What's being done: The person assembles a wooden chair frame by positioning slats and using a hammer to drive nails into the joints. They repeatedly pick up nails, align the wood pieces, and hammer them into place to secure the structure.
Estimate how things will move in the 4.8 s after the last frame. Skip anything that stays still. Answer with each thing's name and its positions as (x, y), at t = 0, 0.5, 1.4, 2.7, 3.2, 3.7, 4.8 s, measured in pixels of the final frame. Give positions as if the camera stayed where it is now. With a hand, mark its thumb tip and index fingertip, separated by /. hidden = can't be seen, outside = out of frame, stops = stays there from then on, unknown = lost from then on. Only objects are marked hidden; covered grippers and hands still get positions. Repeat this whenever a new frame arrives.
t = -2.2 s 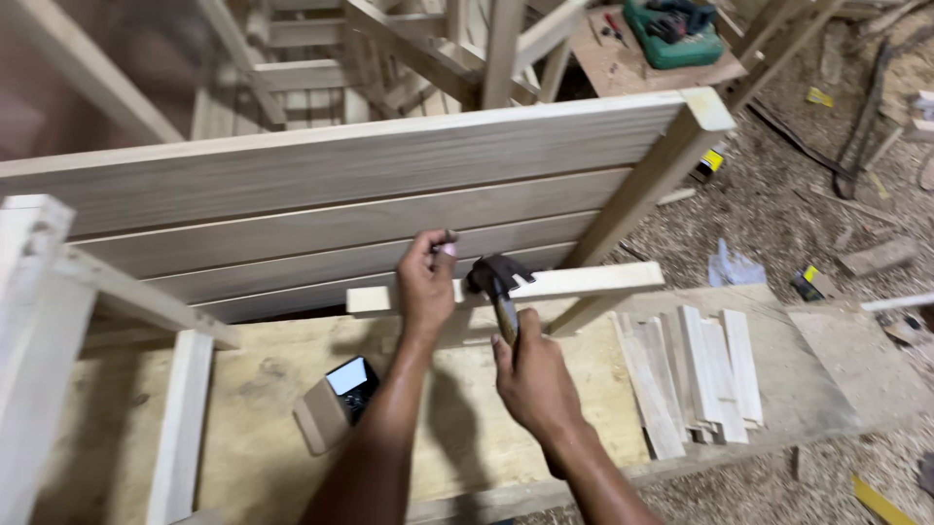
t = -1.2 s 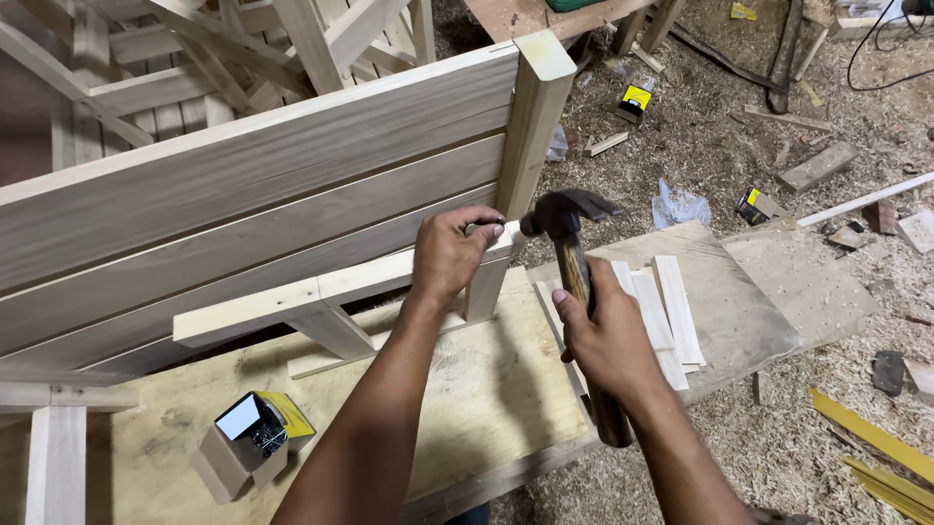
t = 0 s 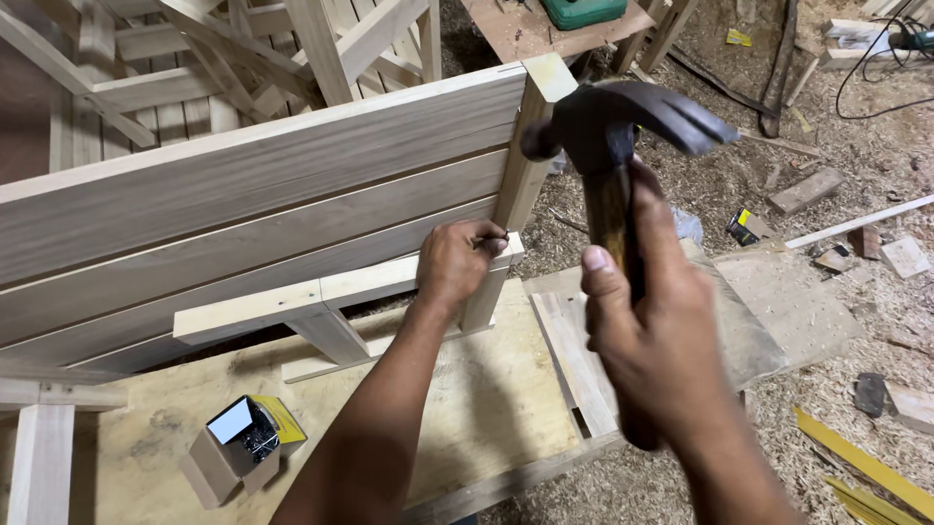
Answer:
claw hammer with wooden handle: (613, 211) (575, 239) (552, 255) (697, 179) (558, 313) (551, 335) (550, 326)
small wooden frame with two crosspieces: (372, 303) (372, 303) (372, 303) (373, 303) (368, 299) (359, 304) (353, 304)
left hand: (499, 247)/(502, 243) (490, 241)/(500, 235) (500, 249)/(503, 245) (472, 259)/(497, 224) (487, 285)/(492, 250) (486, 293)/(486, 273) (495, 289)/(482, 270)
right hand: (588, 256)/(614, 190) (575, 276)/(594, 213) (542, 274)/(558, 208) (630, 234)/(677, 174) (552, 336)/(572, 292) (535, 343)/(560, 306) (539, 323)/(543, 299)

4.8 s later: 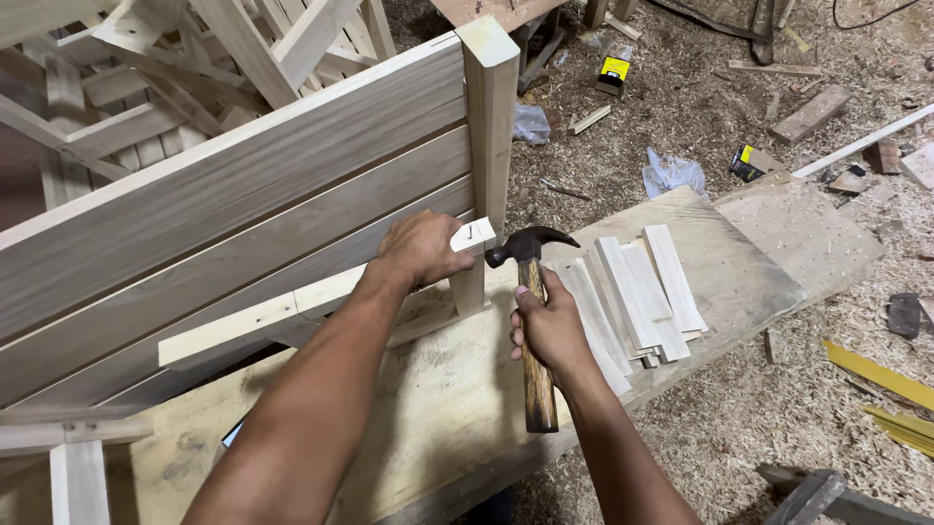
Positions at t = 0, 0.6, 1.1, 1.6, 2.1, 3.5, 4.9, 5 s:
claw hammer with wooden handle: (531, 292) (532, 286) (468, 353) (445, 328) (443, 332) (531, 235) (612, 90) (494, 251)
left hand: (469, 264)/(455, 248) (470, 248)/(450, 237) (472, 245)/(451, 230) (469, 245)/(449, 233) (471, 252)/(457, 237) (470, 256)/(453, 240) (449, 265)/(452, 245) (446, 259)/(456, 240)
right hand: (518, 291)/(522, 267) (518, 285)/(522, 256) (480, 370)/(480, 340) (451, 348)/(454, 308) (456, 363)/(456, 327) (524, 264)/(537, 217) (564, 194)/(613, 137) (485, 263)/(489, 218)

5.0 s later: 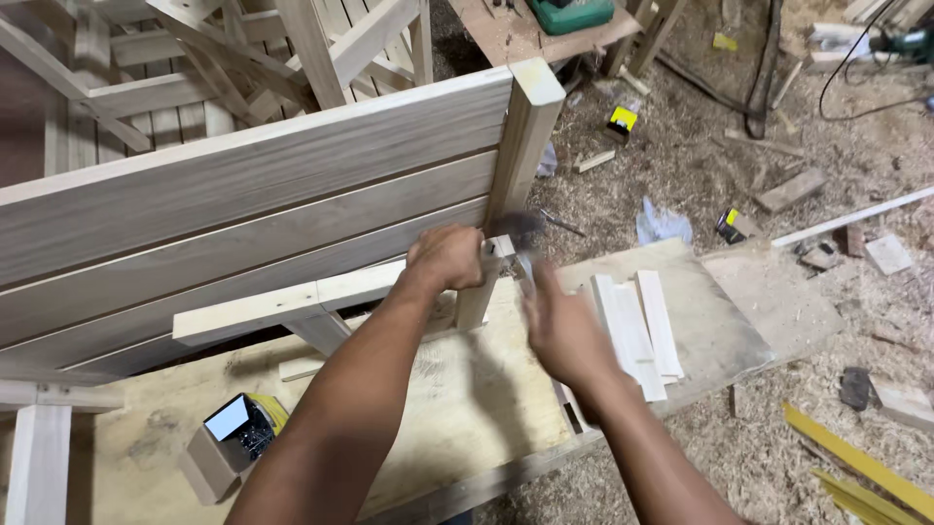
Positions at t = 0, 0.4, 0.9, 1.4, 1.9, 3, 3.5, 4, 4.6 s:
claw hammer with wooden handle: (528, 277) (627, 263) (530, 276) (533, 277) (529, 279) (548, 269) (516, 272) (514, 275) (538, 279)
small steel nail: hidden hidden hidden hidden (468, 225) (476, 246) (479, 252) (476, 253) (483, 258)
left hand: (470, 276)/(479, 259) (471, 276)/(474, 263) (472, 257)/(480, 213) (453, 229)/(473, 222) (475, 228)/(480, 211) (474, 251)/(476, 247) (465, 258)/(482, 250) (464, 264)/(482, 249) (475, 255)/(483, 243)
right hand: (519, 287)/(526, 245) (546, 286)/(564, 260) (526, 295)/(544, 281) (527, 295)/(545, 284) (522, 296)/(540, 287) (539, 294)/(552, 254) (517, 296)/(528, 236) (523, 310)/(531, 257) (528, 303)/(546, 252)

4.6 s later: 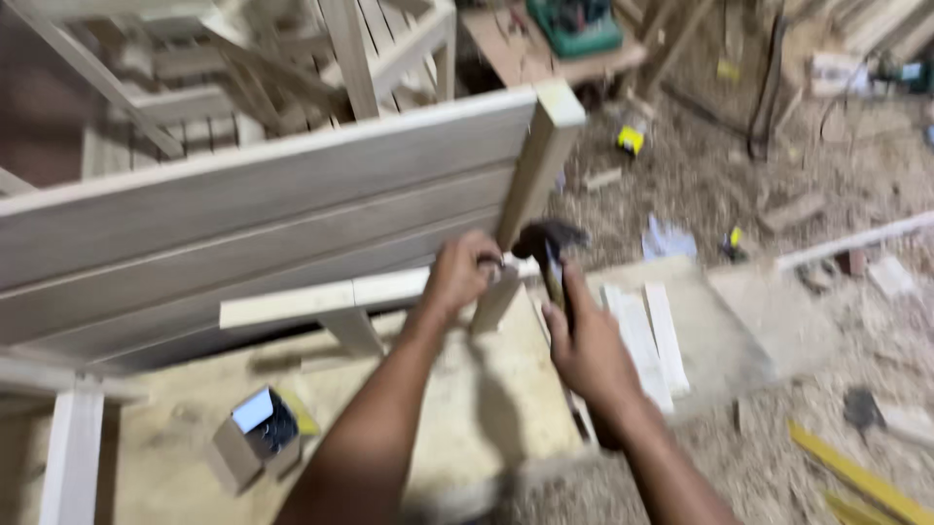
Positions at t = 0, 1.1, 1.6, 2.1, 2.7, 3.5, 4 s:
claw hammer with wooden handle: (556, 284) (547, 292) (558, 277) (594, 299) (555, 317) (678, 238) (615, 269)
left hand: (492, 261)/(501, 250) (500, 296)/(502, 273) (501, 301)/(506, 266) (501, 305)/(496, 281) (485, 305)/(504, 286) (485, 299)/(498, 282) (486, 296)/(495, 276)
right hand: (547, 307)/(564, 258) (541, 313)/(554, 261) (540, 295)/(553, 233) (573, 315)/(596, 267) (557, 335)/(563, 288) (607, 315)/(647, 249) (570, 303)/(563, 300)

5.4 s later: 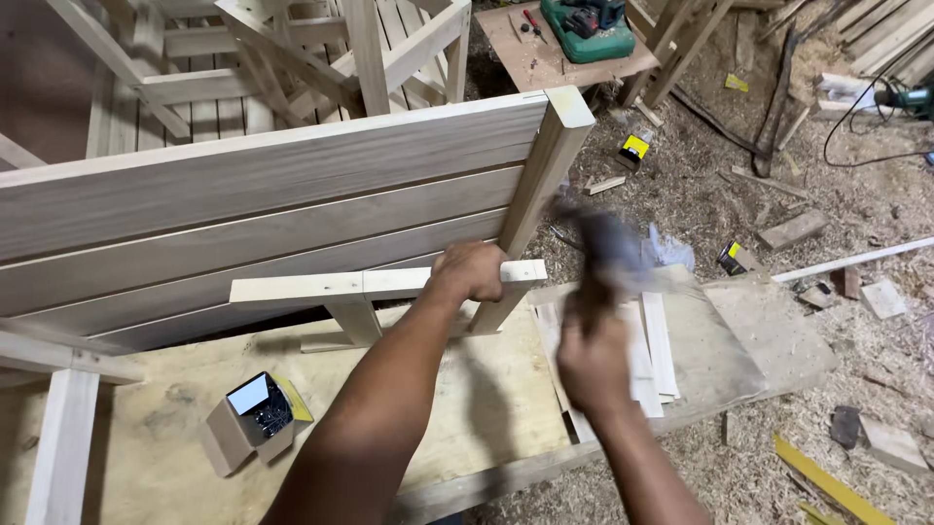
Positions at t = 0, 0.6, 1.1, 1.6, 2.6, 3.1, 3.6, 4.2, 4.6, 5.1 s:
claw hammer with wooden handle: (598, 284) (575, 307) (523, 394) (497, 391) (487, 388) stops
small wooden frame with two crosspieces: (401, 298) (403, 298) (397, 306) (398, 308) (381, 315) (405, 307) (415, 317) (409, 342) (384, 375) (384, 376)
left hand: (493, 294)/(505, 278) (495, 297)/(503, 282) (499, 301)/(511, 285) (502, 303)/(516, 287) (472, 302)/(478, 284) (350, 320)/(350, 272) (356, 295)/(368, 262) (359, 296)/(369, 279) (324, 349)/(324, 298) (338, 409)/(299, 392)
right hand: (563, 303)/(582, 273) (560, 321)/(580, 300) (514, 408)/(529, 401) (491, 390)/(519, 378) (477, 310)/(508, 284) (479, 313)/(514, 297) (485, 327)/(525, 322) (472, 347)/(504, 348) (437, 365)/(457, 372) (439, 364)/(456, 369)

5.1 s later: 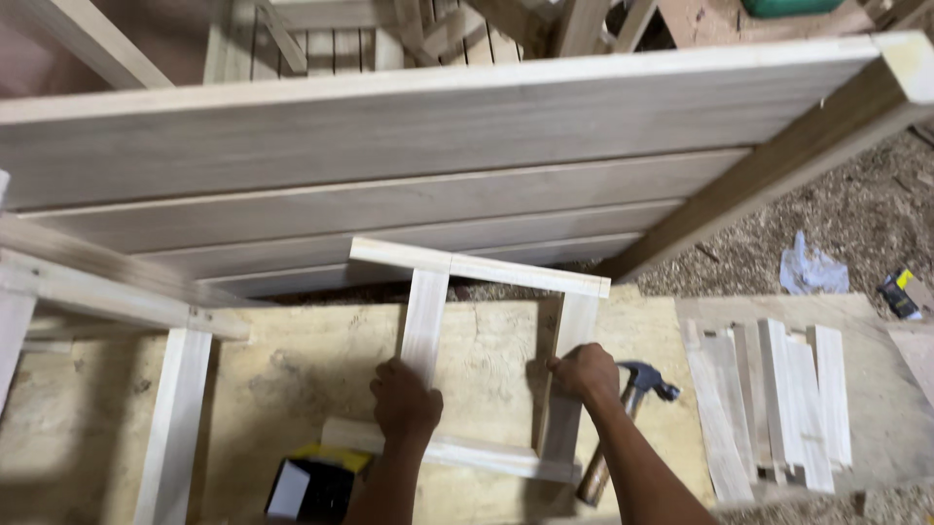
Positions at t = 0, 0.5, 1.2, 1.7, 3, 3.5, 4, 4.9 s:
small wooden frame with two crosspieces: (485, 365) (487, 330) (503, 291) (502, 337) (485, 357) (467, 355) (473, 344) (473, 344)
left hand: (431, 392)/(391, 366) (442, 372)/(391, 342) (445, 342)/(394, 317) (454, 373)/(411, 356) (445, 386)/(407, 366) (434, 381)/(391, 359) (643, 360)/(632, 331) (714, 450)/(717, 436)
right hand: (548, 362)/(565, 369) (549, 309)/(578, 312) (599, 268)/(629, 264) (571, 305)/(603, 304) (544, 336)/(569, 340) (527, 342)/(562, 327) (668, 364)/(696, 346) (697, 459)/(725, 444)

